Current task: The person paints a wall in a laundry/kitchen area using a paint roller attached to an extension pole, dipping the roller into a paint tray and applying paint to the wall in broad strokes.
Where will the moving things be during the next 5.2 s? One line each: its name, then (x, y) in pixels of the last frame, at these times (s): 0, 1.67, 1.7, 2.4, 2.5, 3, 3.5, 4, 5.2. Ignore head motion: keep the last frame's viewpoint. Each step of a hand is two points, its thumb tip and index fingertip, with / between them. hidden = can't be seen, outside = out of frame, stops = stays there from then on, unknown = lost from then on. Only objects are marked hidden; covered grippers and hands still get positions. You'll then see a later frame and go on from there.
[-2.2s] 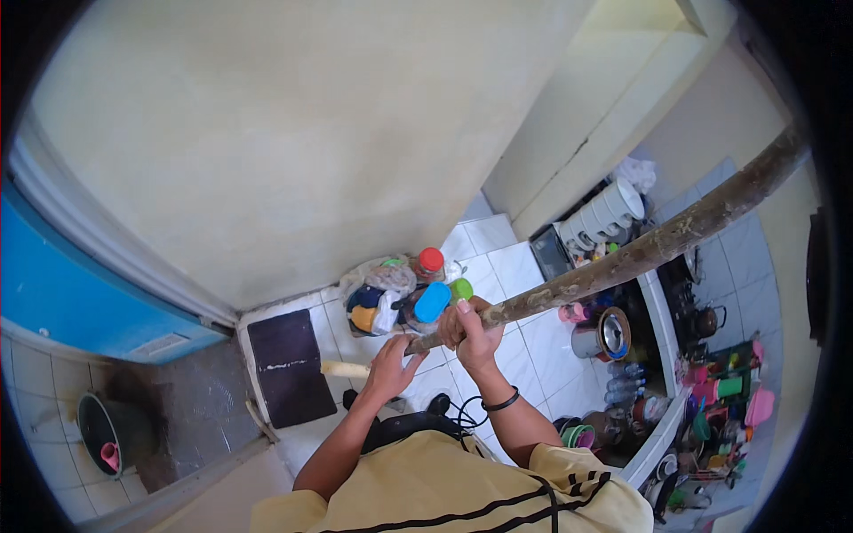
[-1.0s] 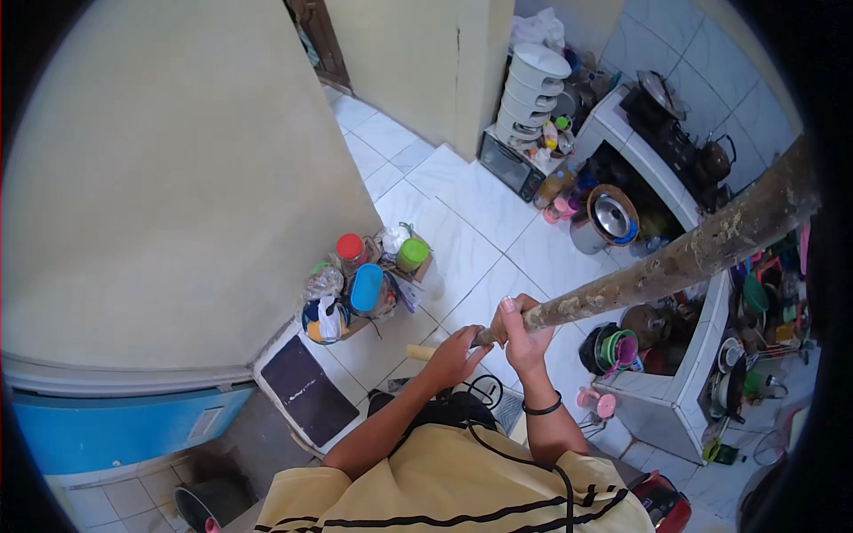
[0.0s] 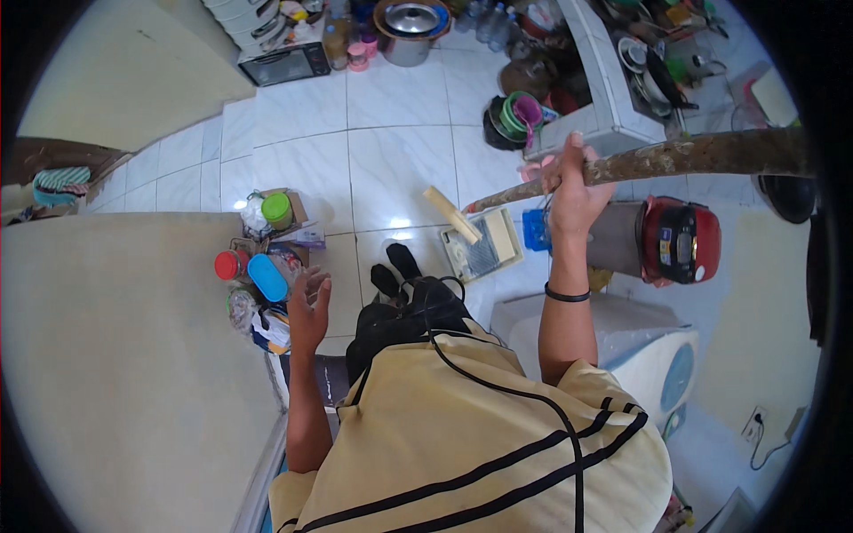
paint roller on a long wooden pole: (593, 171) (622, 310) (622, 310) (618, 303) (617, 300) (620, 316) (595, 325) (593, 332) (596, 337)
left hand: (326, 282)/(319, 269) (341, 279)/(334, 271) (341, 279)/(334, 270) (352, 276)/(343, 263) (359, 274)/(350, 260) (602, 342)/(622, 299) (632, 374)/(636, 364) (628, 378)/(630, 370) (630, 384)/(633, 374)
right hand: (573, 134)/(561, 168) (649, 304)/(637, 324) (647, 304)/(635, 323) (620, 288)/(614, 307) (616, 286)/(611, 305) (613, 297)/(605, 313) (595, 316)/(586, 330) (597, 318)/(583, 333) (602, 326)/(586, 337)

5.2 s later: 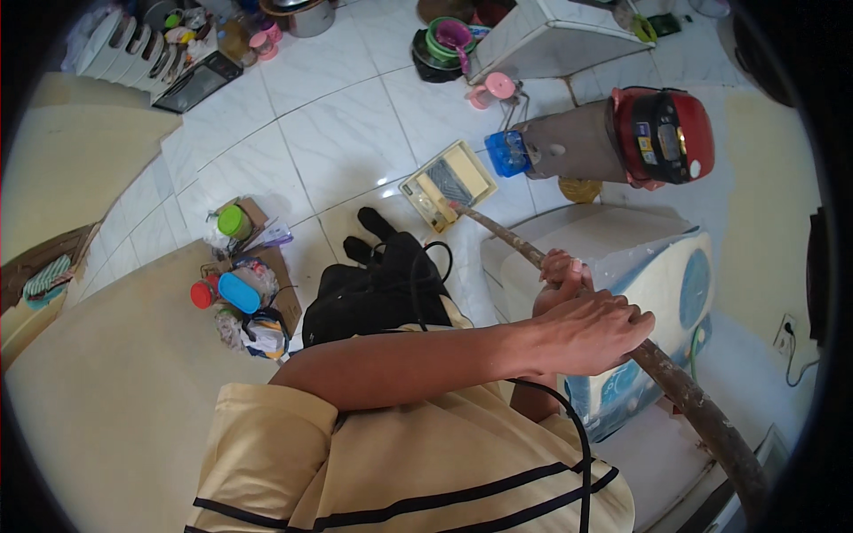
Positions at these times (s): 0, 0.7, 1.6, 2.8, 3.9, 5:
paint roller on a long wooden pole: (566, 282) (563, 335) (558, 339) (630, 275) (570, 336) (530, 322)
left hand: (617, 341)/(620, 327) (561, 375)/(592, 362) (563, 382)/(589, 374) (629, 288)/(641, 251) (534, 306)/(532, 300) (508, 285)/(502, 274)
right hand: (575, 264)/(557, 280) (550, 317)/(539, 316) (558, 352)/(560, 325) (628, 259)/(617, 265) (650, 423)/(622, 427) (594, 388)/(570, 389)

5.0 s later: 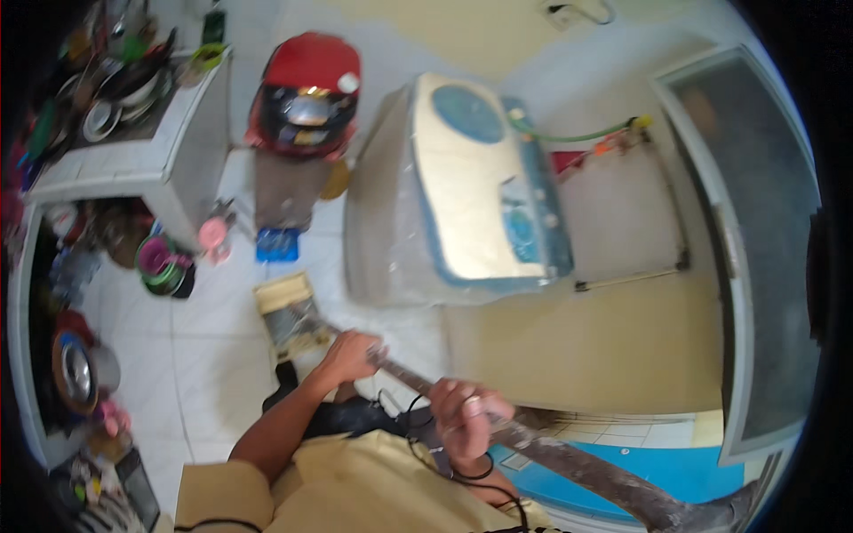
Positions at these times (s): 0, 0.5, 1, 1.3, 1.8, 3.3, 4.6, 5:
left hand: (383, 355)/(372, 355) (388, 351)/(382, 350) (389, 353)/(380, 351) (394, 352)/(381, 355) (393, 351)/(377, 355) (401, 357)/(385, 361) (389, 348)/(375, 351) (392, 349)/(377, 352)
right hand: (474, 403)/(467, 416) (482, 387)/(475, 411) (485, 391)/(477, 411) (491, 392)/(485, 414) (489, 392)/(484, 413) (511, 396)/(497, 422) (483, 387)/(476, 408) (490, 388)/(481, 411)

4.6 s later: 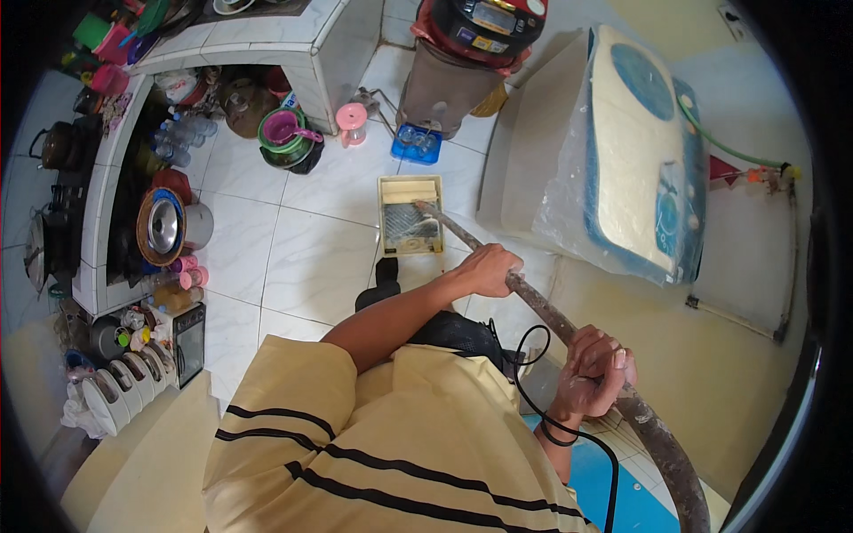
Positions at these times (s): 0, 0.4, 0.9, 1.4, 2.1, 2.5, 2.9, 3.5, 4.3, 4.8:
paint roller on a long wooden pole: (540, 305) (542, 307) (557, 329) (547, 316) (541, 306) (556, 320) (558, 333) (543, 328) (523, 328) (522, 333)
left hand: (519, 278)/(504, 276) (521, 281)/(505, 279) (534, 300)/(513, 297) (528, 291)/(509, 287) (522, 280)/(506, 277) (532, 296)/(513, 291) (524, 311)/(515, 302) (507, 301)/(503, 291) (484, 296)/(481, 288) (480, 286)/(472, 277)
right hand: (619, 355)/(599, 374) (625, 360)/(602, 379) (652, 380)/(627, 402) (641, 378)/(613, 396) (627, 357)/(602, 377) (649, 373)/(625, 393) (652, 386)/(626, 406) (535, 307)/(529, 326) (534, 318)/(525, 339) (527, 298)/(514, 320)

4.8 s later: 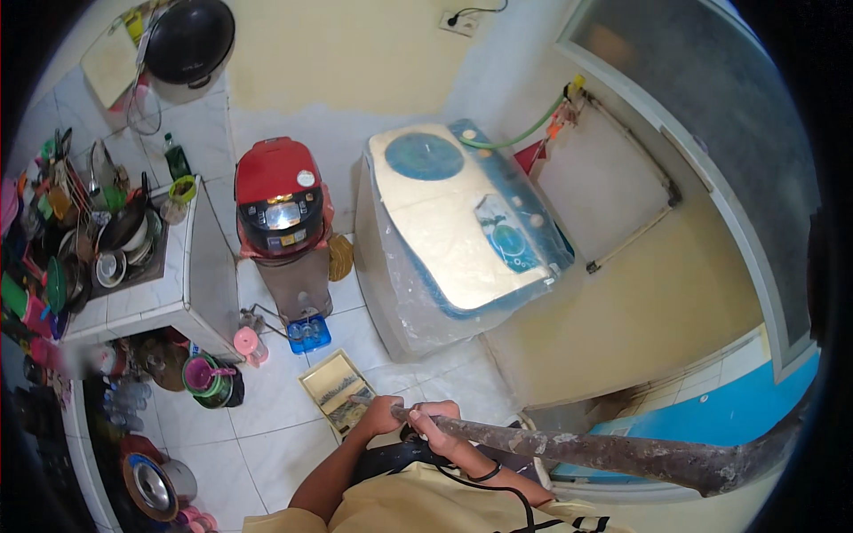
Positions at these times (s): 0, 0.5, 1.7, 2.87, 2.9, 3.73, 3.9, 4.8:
paint roller on a long wooden pole: (453, 428) (440, 430) (395, 320) (412, 332) (415, 330) (420, 376) (421, 376) (389, 312)
left hand: (407, 417)/(397, 415) (401, 420)/(395, 415) (396, 370)/(395, 355) (394, 367)/(391, 358) (393, 369)/(391, 361) (392, 386)/(393, 379) (391, 386)/(392, 379) (381, 361)/(379, 357)
right hand: (416, 410)/(424, 429) (404, 416)/(407, 425) (388, 347)/(393, 351) (386, 343)/(395, 360) (386, 345)/(394, 362) (387, 374)/(400, 386) (388, 373)/(400, 386) (369, 329)/(380, 348)

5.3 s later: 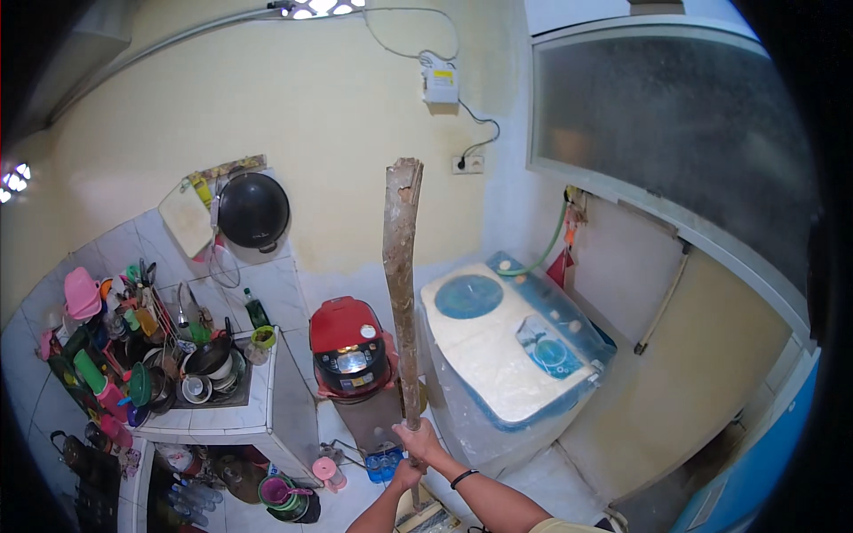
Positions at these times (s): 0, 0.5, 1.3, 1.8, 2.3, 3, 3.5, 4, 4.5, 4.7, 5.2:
paint roller on a long wooden pole: (411, 406) (395, 405) (396, 409) (387, 412) (388, 410) (393, 411) (359, 387) (356, 404) (371, 408) (374, 411) (382, 420)
left hand: (428, 462)/(424, 468) (416, 458)/(415, 461) (420, 455)/(416, 449) (416, 456)/(413, 447) (420, 455)/(413, 443) (382, 414)/(382, 399) (364, 361)/(360, 377) (352, 371)/(351, 391) (368, 377)/(366, 395) (370, 380)/(369, 399) (377, 389)/(376, 407)
right hand: (393, 427)/(402, 437) (383, 417)/(390, 429) (383, 414)/(393, 422) (378, 419)/(387, 424) (383, 416)/(392, 423) (384, 415)/(391, 422) (452, 424)/(456, 414) (603, 343)/(606, 342) (601, 338)/(606, 341) (606, 334)/(610, 336) (609, 336)/(613, 332)

